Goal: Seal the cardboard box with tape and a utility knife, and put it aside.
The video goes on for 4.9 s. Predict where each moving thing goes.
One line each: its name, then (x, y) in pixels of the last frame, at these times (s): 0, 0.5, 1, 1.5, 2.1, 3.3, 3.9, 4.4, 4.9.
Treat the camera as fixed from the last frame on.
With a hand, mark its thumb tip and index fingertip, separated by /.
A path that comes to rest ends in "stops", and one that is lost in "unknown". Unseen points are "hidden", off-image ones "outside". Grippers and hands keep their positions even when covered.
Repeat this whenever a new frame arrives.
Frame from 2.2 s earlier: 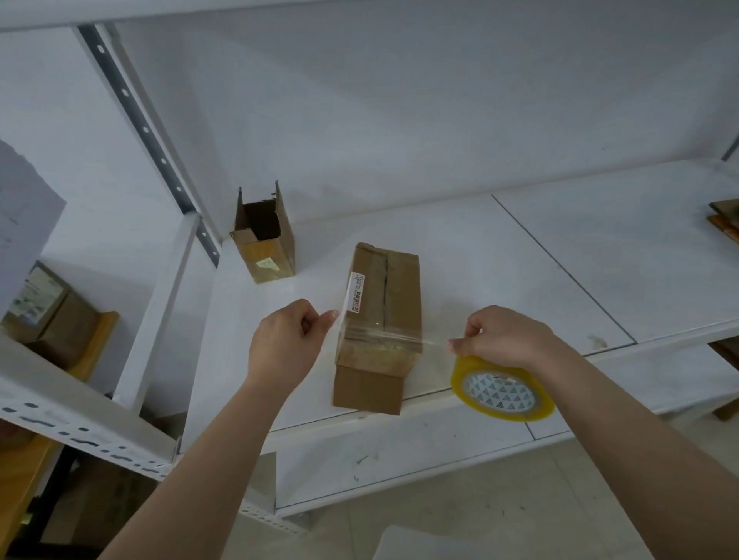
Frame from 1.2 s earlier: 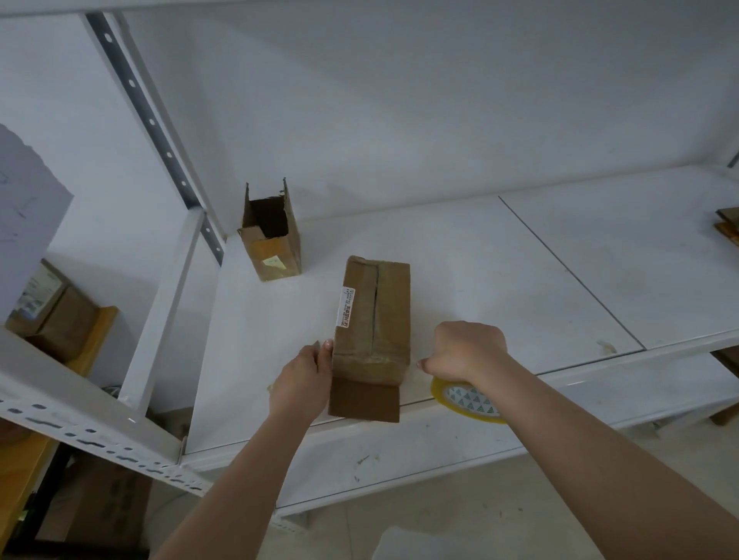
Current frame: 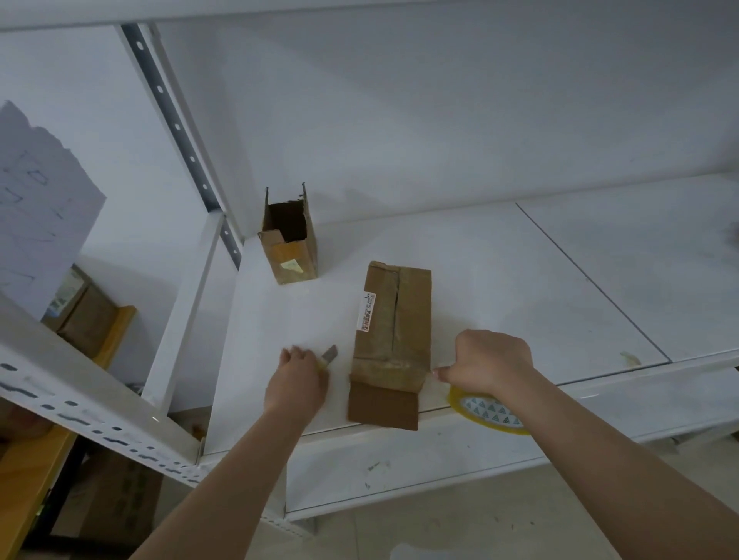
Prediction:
brown cardboard box with white label: (393, 341) (393, 341) (394, 340) (397, 342) (403, 341) (411, 322) (388, 326) (431, 321) (440, 323)
yellowish packing tape roll: (493, 408) (494, 409) (520, 421) (522, 424) (516, 448) (543, 411) (578, 401) (550, 383) (541, 382)
yellow utility knife: (322, 361) (413, 306) (415, 336) (437, 366) (428, 343) (401, 328) (464, 297) (415, 349) (455, 308)
left hand: (314, 367)/(306, 355) (430, 291)/(422, 328) (426, 324)/(416, 356) (442, 357)/(422, 377) (444, 356)/(424, 354) (412, 342)/(408, 313) (475, 306)/(443, 293) (405, 362)/(447, 334) (514, 300)/(471, 339)
right hand: (429, 363)/(465, 365) (429, 364)/(464, 361) (463, 373)/(467, 369) (464, 370)/(476, 386) (472, 385)/(478, 397) (498, 352)/(507, 369) (532, 342)/(533, 351) (497, 331)/(496, 340) (488, 317)/(490, 335)

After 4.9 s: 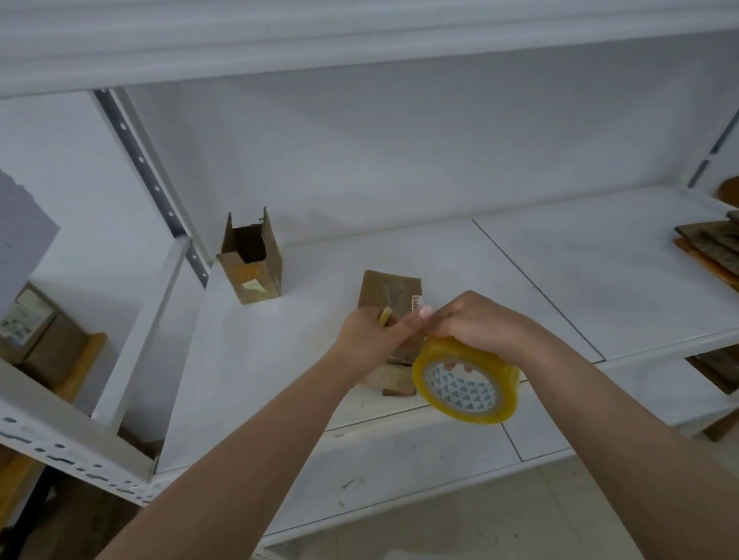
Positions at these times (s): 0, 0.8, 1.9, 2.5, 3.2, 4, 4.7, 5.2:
yellowish packing tape roll: (464, 381) (440, 356) (473, 390) (467, 394) (471, 395) (507, 391) (498, 424) (546, 422)
yellow utility knife: (385, 316) (358, 306) (302, 345) (325, 371) (390, 323) (421, 353) (412, 343) (418, 345)
left hand: (431, 306)/(405, 345) (387, 303)/(377, 324) (324, 338)/(319, 358) (337, 358)/(341, 387) (397, 316)/(399, 341) (422, 348)/(408, 373) (414, 337)/(401, 363) (419, 360)/(406, 351)
right hand: (416, 323)/(420, 340) (431, 308)/(422, 317) (422, 347)/(446, 351) (416, 357)/(441, 359) (418, 357)/(440, 358) (447, 358)/(447, 368) (457, 377)/(467, 393) (497, 367)/(510, 386)

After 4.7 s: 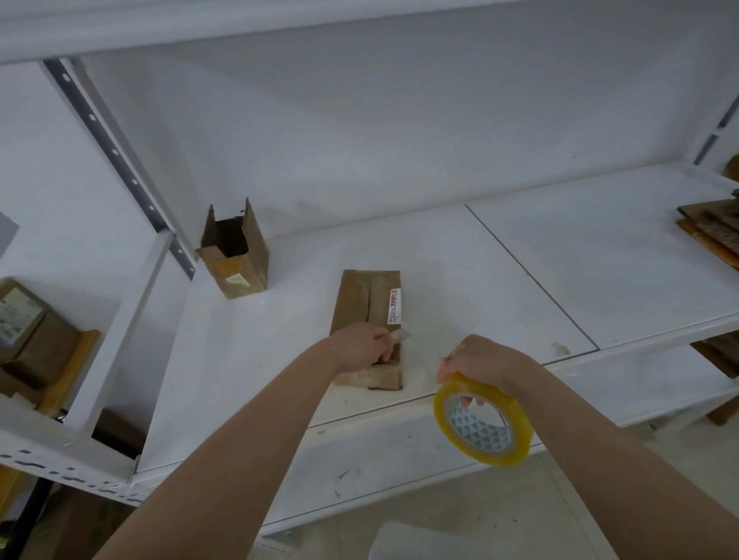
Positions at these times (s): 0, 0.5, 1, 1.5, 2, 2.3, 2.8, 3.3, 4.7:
yellowish packing tape roll: (482, 420) (526, 417) (496, 369) (488, 355) (464, 316) (468, 318) (488, 338) stops
yellow utility knife: (391, 338) (398, 338) (431, 310) (429, 303) (425, 316) (335, 299) (263, 385) (251, 393) (251, 393)
left hand: (397, 330)/(383, 358) (404, 354)/(391, 344) (471, 311)/(454, 330) (476, 297)/(458, 308) (461, 317)/(456, 327) (363, 297)/(362, 311) (263, 389)/(253, 386) (342, 366)/(345, 351) (339, 375)/(322, 369)
right hand: (441, 371)/(452, 387) (483, 360)/(496, 379) (463, 303)/(460, 330) (465, 291)/(456, 316) (461, 286)/(457, 303) (453, 301)/(458, 288) (441, 339)/(467, 318) (368, 375)/(369, 353) (369, 372)/(368, 359)

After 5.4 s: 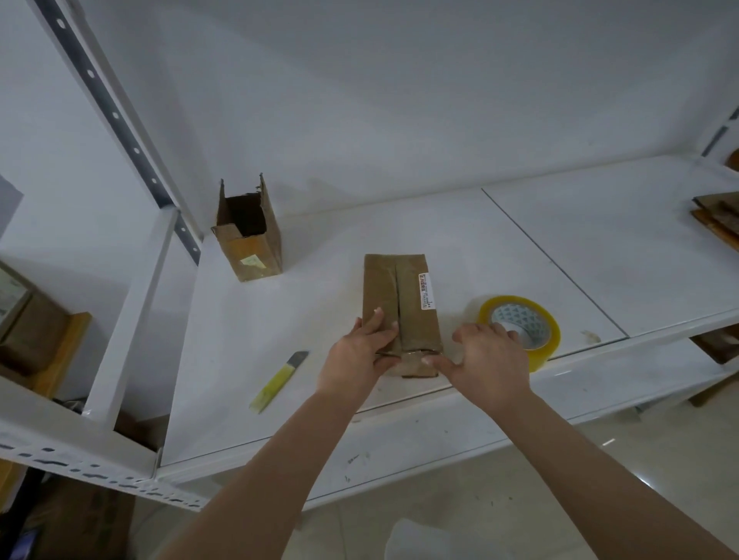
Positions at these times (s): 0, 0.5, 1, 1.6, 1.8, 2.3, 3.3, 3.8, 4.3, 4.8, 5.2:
brown cardboard box with white label: (400, 314) (400, 314) (400, 314) (401, 314) (401, 314) (398, 311) (406, 335) stops
left hand: (397, 355)/(396, 319) (396, 356)/(395, 319) (398, 355)/(398, 321) (397, 355)/(398, 320) (402, 358)/(398, 319) (451, 326)/(389, 284) (364, 320)/(377, 290) (389, 333)/(391, 320) (394, 373)/(380, 342) (381, 373)/(368, 384) (386, 371)/(358, 374)
right hand: (426, 352)/(459, 341) (440, 344)/(463, 370) (427, 347)/(449, 353) (416, 342)/(450, 352) (428, 323)/(463, 347) (478, 309)/(476, 311) (436, 310)/(451, 321) (418, 359)/(423, 348) (419, 373)/(427, 350) (419, 369)/(427, 348) (418, 369)/(424, 345)

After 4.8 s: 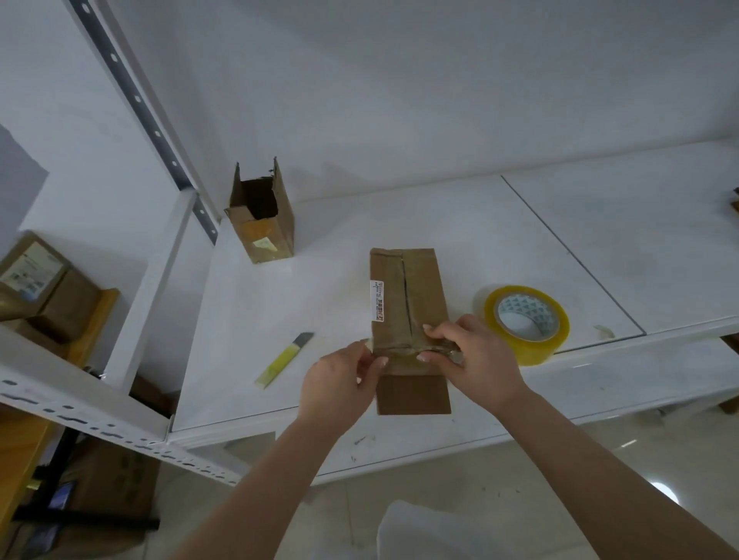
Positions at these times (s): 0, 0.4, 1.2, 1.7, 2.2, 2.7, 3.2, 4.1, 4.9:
brown cardboard box with white label: (409, 327) (409, 326) (410, 324) (412, 325) (411, 324) (411, 323) (411, 323) (413, 322) (413, 287)
left hand: (381, 356)/(368, 367) (387, 355)/(358, 357) (400, 355)/(400, 315) (400, 356)/(401, 317) (400, 356)/(401, 317) (400, 354)/(401, 317) (405, 346)/(401, 320) (471, 334)/(423, 283) (349, 309)/(356, 293)
right hand: (419, 355)/(429, 334) (417, 354)/(426, 331) (450, 368)/(449, 326) (458, 365)/(457, 345) (430, 354)/(457, 348) (422, 348)/(456, 349) (420, 344)/(419, 335) (488, 322)/(478, 308) (456, 293)/(460, 279)

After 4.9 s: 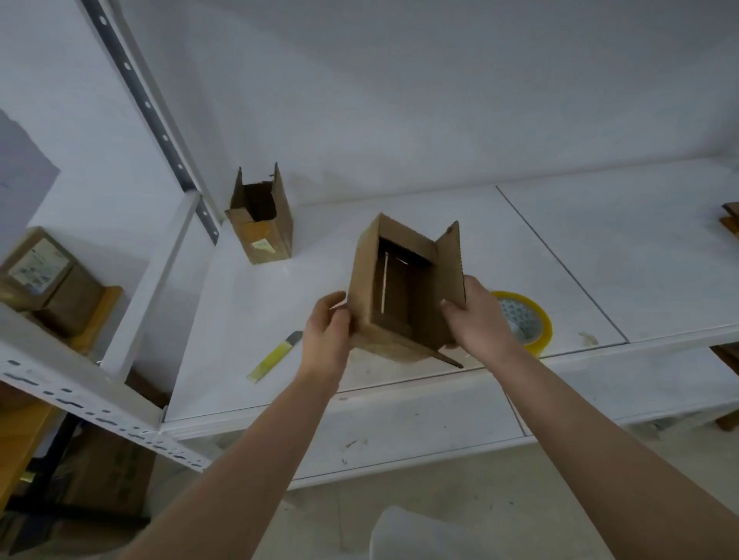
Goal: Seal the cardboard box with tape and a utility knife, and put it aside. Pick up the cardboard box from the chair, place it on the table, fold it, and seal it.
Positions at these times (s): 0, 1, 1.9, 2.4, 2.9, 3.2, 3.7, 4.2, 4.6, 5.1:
brown cardboard box with white label: (404, 291) (349, 250) (311, 215) (310, 211) (310, 211) (310, 211) hidden hidden hidden hidden
left hand: (339, 308)/(347, 293) (281, 255)/(280, 245) (231, 234)/(239, 225) (311, 235)/(318, 223) (555, 278)/(553, 262) outside outside outside outside outside
right hand: (442, 295)/(447, 283) (373, 261)/(376, 261) (329, 216)/(327, 226) (359, 229)/(370, 221) (611, 292)/(619, 273) outside outside outside outside outside

